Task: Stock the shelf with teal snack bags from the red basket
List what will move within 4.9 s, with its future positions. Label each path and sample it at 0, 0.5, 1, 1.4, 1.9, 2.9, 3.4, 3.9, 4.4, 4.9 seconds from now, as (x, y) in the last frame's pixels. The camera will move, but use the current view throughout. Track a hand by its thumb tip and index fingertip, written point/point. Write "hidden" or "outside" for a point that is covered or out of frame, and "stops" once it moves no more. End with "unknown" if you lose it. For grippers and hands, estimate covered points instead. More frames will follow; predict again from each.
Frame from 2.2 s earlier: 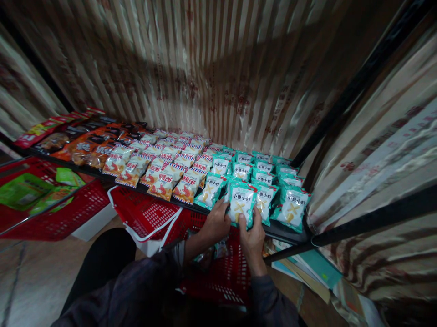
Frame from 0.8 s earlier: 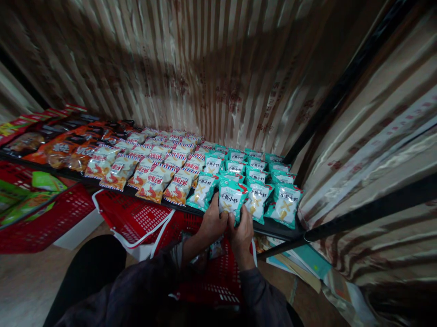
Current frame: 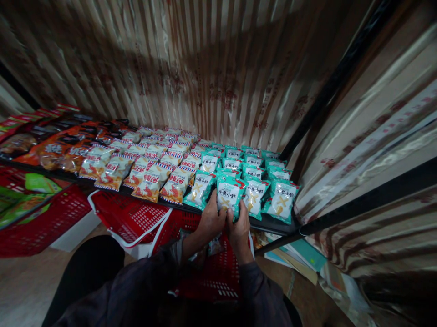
teal snack bag: (229, 197) (229, 198) (236, 198) (238, 198) (233, 199) (246, 203) (246, 207) (256, 213) (258, 208) (256, 206)
left hand: (222, 209)/(218, 190) (222, 210)/(217, 190) (221, 212)/(218, 191) (219, 213)/(217, 194) (219, 215)/(219, 195) (235, 216)/(232, 198) (236, 220)/(233, 199) (247, 225)/(244, 204) (249, 219)/(246, 201) (248, 213)/(244, 198)
right hand: (231, 210)/(238, 199) (232, 211)/(239, 200) (237, 212)/(246, 202) (238, 212)/(248, 202) (236, 213)/(244, 202) (245, 214)/(254, 206) (246, 219)/(253, 211) (257, 225)/(262, 217) (259, 218)/(265, 210) (254, 212)/(261, 207)

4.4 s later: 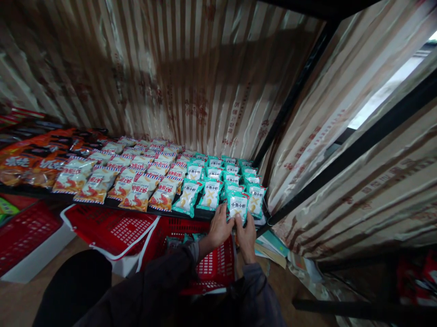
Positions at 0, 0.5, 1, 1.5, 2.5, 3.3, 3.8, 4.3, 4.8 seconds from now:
teal snack bag: (238, 208) (236, 207) (235, 205) (235, 203) (234, 199) stops
left hand: (231, 218)/(228, 203) (230, 214)/(227, 201) (230, 212)/(227, 201) (229, 209)/(225, 197) (233, 204)/(226, 189) (231, 212)/(229, 198) (230, 213)/(232, 201) (231, 213)/(229, 200) (232, 217)/(227, 202)
right hand: (239, 216)/(244, 210) (235, 211)/(240, 208) (234, 209)/(239, 206) (234, 207)/(242, 203) (233, 204)/(241, 199) (234, 203)/(245, 197) (232, 203)/(243, 194) (232, 205)/(244, 194) (229, 211)/(238, 199)

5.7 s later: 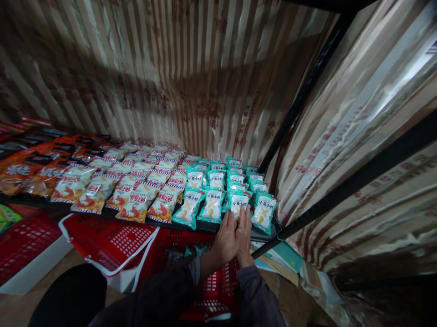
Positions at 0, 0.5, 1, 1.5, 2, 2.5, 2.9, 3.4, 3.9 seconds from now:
left hand: (239, 229)/(234, 213) (238, 227)/(232, 212) (238, 231)/(234, 215) (238, 231)/(234, 216) (238, 235)/(236, 218) (238, 236)/(236, 217) (237, 236)/(234, 216) (236, 239)/(236, 217) (233, 245)/(238, 227)
right hand: (234, 220)/(244, 208) (234, 219)/(244, 207) (234, 222)/(245, 209) (237, 223)/(246, 209) (250, 223)/(261, 211) (258, 213)/(275, 205) (257, 213)/(273, 203) (258, 214)/(270, 204) (252, 223)/(266, 211)

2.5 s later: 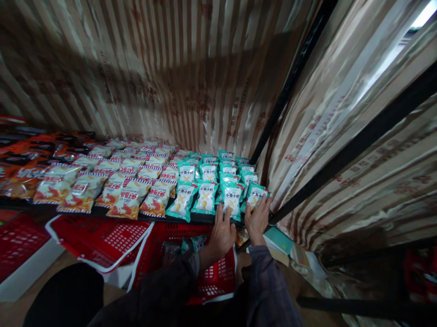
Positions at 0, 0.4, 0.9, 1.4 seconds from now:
left hand: (231, 226)/(229, 208) (230, 226)/(227, 208) (229, 229)/(229, 209) (227, 234)/(231, 217)
right hand: (250, 203)/(265, 194) (249, 204)/(263, 193) (249, 204)/(261, 193) (244, 212)/(257, 200)

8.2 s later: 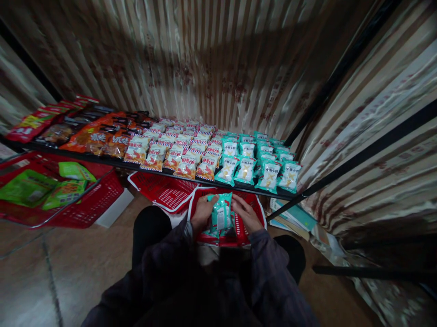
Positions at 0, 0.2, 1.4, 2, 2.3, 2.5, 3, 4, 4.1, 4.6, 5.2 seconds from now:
teal snack bag: (221, 213) (225, 217) (220, 227) (227, 229) (217, 230) (219, 219) (224, 231) (223, 229) (227, 229) (234, 220) (236, 205)
left hand: (222, 196)/(218, 200) (226, 199)/(221, 204) (224, 207)/(217, 215) (232, 208)/(225, 215) (222, 208)/(216, 216) (224, 199)/(219, 206) (231, 208)/(224, 215) (232, 206)/(222, 213) (235, 206)/(226, 212) (241, 202)/(234, 206) (236, 184)/(233, 192)
right hand: (233, 205)/(231, 196) (231, 203)/(230, 199) (227, 211)/(228, 216) (237, 210)/(237, 216) (225, 212)/(227, 218) (227, 200)/(228, 206) (233, 212)/(233, 218) (232, 210)/(232, 214) (236, 210)/(235, 213) (245, 205)/(243, 205) (247, 186)/(247, 188)

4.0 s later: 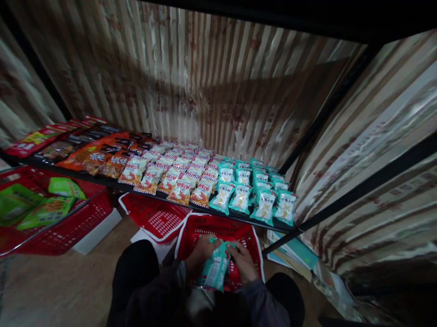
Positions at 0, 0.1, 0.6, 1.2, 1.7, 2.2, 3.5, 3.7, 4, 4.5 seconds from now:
teal snack bag: (216, 267) (220, 267) (229, 257) (231, 240) (236, 229) (233, 229) (225, 212) (225, 208) (230, 204) (233, 194)
left hand: (227, 239)/(216, 246) (230, 239)/(220, 246) (236, 236)/(229, 239) (232, 216)/(228, 223) (236, 228)/(234, 225) (233, 230)/(230, 220) (224, 207)/(221, 209) (228, 210)/(223, 204) (233, 210)/(230, 198) (232, 196)/(228, 188)
right hand: (227, 244)/(227, 248) (232, 244)/(230, 246) (241, 239)/(239, 238) (243, 218)/(244, 219) (247, 211)/(248, 214) (240, 213)/(240, 212) (236, 226)/(234, 218) (235, 220)/(234, 215) (238, 216)/(238, 211) (238, 204)/(236, 198)

